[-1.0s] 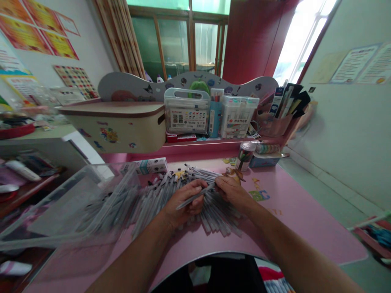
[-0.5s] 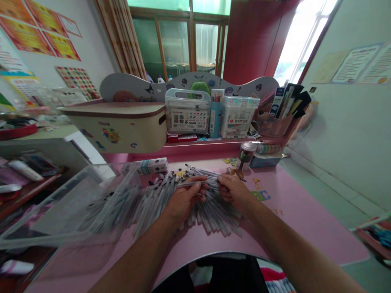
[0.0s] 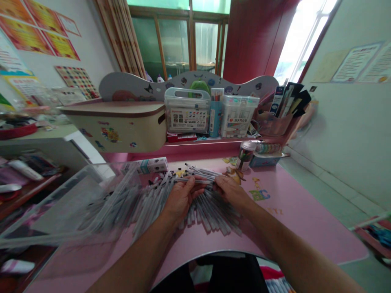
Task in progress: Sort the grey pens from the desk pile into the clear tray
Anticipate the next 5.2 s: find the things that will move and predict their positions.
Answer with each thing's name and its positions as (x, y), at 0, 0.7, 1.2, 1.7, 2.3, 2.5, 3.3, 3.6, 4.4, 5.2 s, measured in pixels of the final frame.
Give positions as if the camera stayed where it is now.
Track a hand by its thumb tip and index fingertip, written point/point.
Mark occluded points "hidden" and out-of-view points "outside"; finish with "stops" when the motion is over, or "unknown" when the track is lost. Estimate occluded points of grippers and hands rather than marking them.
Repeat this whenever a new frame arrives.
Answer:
grey pen: (199, 182) (199, 182) (199, 183) (192, 180) (168, 175) (175, 176) (200, 201) (202, 204) (114, 161) hidden
thin black pen refill: hidden hidden hidden hidden (204, 181) (205, 171) (209, 185) (205, 196) (103, 155) hidden
left hand: (196, 176)/(200, 179) (197, 177)/(200, 179) (196, 176)/(200, 179) (188, 172)/(193, 177) (169, 168)/(175, 170) (179, 170)/(181, 170) (204, 189)/(209, 185) (204, 189)/(210, 186) (127, 160)/(128, 164) unknown
right hand: (214, 178)/(214, 189) (210, 184)/(214, 185) (212, 181)/(213, 187) (217, 191)/(217, 184) (215, 187)/(221, 189) (215, 182)/(221, 185) (216, 189)/(211, 183) (216, 194)/(205, 180) (221, 184)/(219, 186) (231, 191)/(229, 194)

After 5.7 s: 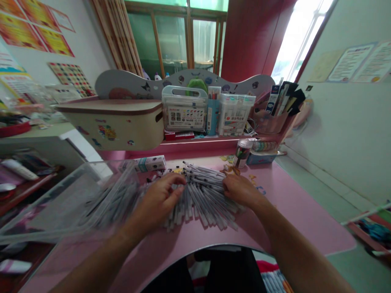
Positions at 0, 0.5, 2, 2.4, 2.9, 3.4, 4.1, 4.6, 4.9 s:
grey pen: hidden (209, 185) (201, 181) (201, 181) (202, 181) (192, 166) (194, 179) stops
left hand: (185, 188)/(187, 184) (211, 183)/(210, 181) (197, 176)/(198, 178) (197, 176)/(197, 177) (197, 181)/(198, 180) (195, 177)/(196, 175) stops
right hand: (229, 190)/(226, 192) (216, 187)/(214, 187) (207, 186)/(201, 188) (208, 185)/(203, 188) (210, 182)/(209, 186) (221, 167)/(217, 166) (203, 182)/(203, 183) (207, 179)/(205, 181) (207, 182)/(206, 180)

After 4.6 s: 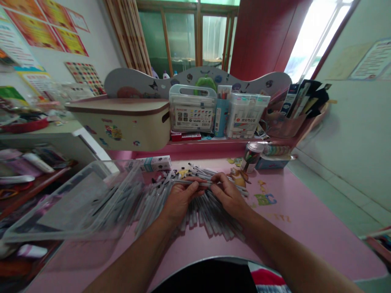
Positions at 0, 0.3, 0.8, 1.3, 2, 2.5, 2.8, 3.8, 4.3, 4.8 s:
grey pen: (200, 184) (201, 183) (201, 183) (197, 180) (160, 171) (195, 192) (205, 203) (99, 153) (105, 177) hidden
thin black pen refill: hidden hidden hidden hidden (211, 164) (209, 181) (209, 197) (74, 161) (96, 182) hidden
left hand: (200, 182)/(202, 181) (200, 181)/(202, 181) (200, 182)/(202, 181) (194, 176)/(196, 177) (168, 169)/(170, 167) (193, 179)/(198, 181) (205, 189)/(209, 188) (118, 162)/(121, 157) (91, 170)/(93, 174) (112, 179)/(113, 174)
right hand: (213, 183)/(211, 186) (213, 186)/(212, 184) (214, 184)/(212, 186) (215, 188)/(217, 183) (220, 176)/(225, 180) (220, 193)/(215, 184) (213, 195)/(206, 190) (230, 184)/(227, 186) (235, 186)/(233, 188) (237, 188)/(235, 188)

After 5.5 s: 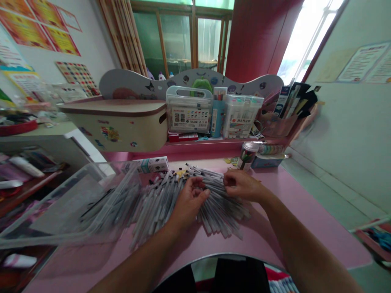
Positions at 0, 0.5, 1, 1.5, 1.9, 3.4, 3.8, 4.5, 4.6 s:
left hand: (209, 190)/(204, 181) (203, 184)/(202, 181) (198, 187)/(199, 187) (201, 193)/(201, 191) (201, 193)/(200, 195) (189, 176)/(193, 179) stops
right hand: (229, 189)/(227, 188) (207, 192)/(207, 199) (210, 190)/(209, 192) (209, 193)/(209, 198) (209, 193)/(207, 195) (208, 186)/(210, 190) (211, 182)/(212, 191) (213, 179)/(211, 190) (210, 183)/(212, 193)

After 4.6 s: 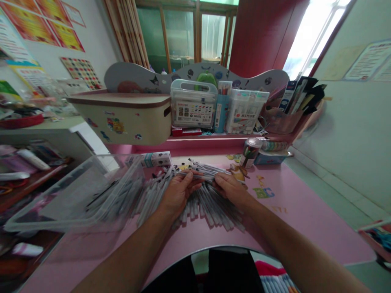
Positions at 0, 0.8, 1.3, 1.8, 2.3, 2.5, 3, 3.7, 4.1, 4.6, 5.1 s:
grey pen: (200, 177) (199, 177) (190, 173) (190, 174) (180, 174) (194, 192) (194, 193) (197, 198) (161, 157) hidden hidden
thin black pen refill: hidden hidden (209, 179) (206, 180) (203, 167) (204, 181) (209, 183) (203, 204) hidden hidden hidden
left hand: (195, 172)/(197, 173) (195, 171)/(197, 173) (184, 167)/(189, 171) (189, 168)/(193, 173) (185, 165)/(186, 165) (197, 173)/(197, 178) (196, 179)/(199, 181) (198, 181)/(203, 179) (173, 161)/(173, 164) unknown
right hand: (213, 177)/(215, 187) (215, 175)/(214, 188) (223, 181)/(222, 178) (216, 183)/(216, 187) (217, 180)/(219, 183) (213, 184)/(213, 188) (217, 184)/(216, 176) (217, 180)/(214, 168) (231, 164)/(227, 163) (226, 177)/(225, 178) (230, 180)/(227, 182)

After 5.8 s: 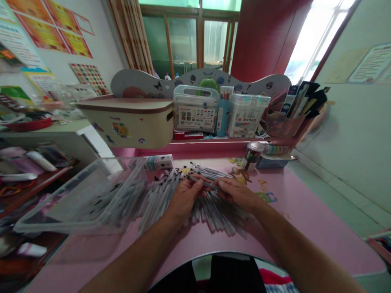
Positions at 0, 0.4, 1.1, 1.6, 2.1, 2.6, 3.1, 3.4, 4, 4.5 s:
grey pen: (206, 183) (206, 184) (205, 184) (189, 193) (192, 201) (202, 179) stops
left hand: (205, 179)/(205, 180) (204, 181)/(206, 181) (204, 181)/(206, 182) (197, 178)/(196, 174) (206, 190)/(206, 191) (199, 179)/(201, 176) (196, 178)/(196, 177) stops
right hand: (216, 184)/(218, 194) (213, 189)/(212, 195) (211, 189)/(210, 198) (222, 185)/(218, 183) (213, 183)/(220, 196) (217, 176)/(223, 188) (216, 181)/(215, 184) (215, 185)/(217, 186) (218, 179)/(216, 188) (216, 180)/(218, 191)

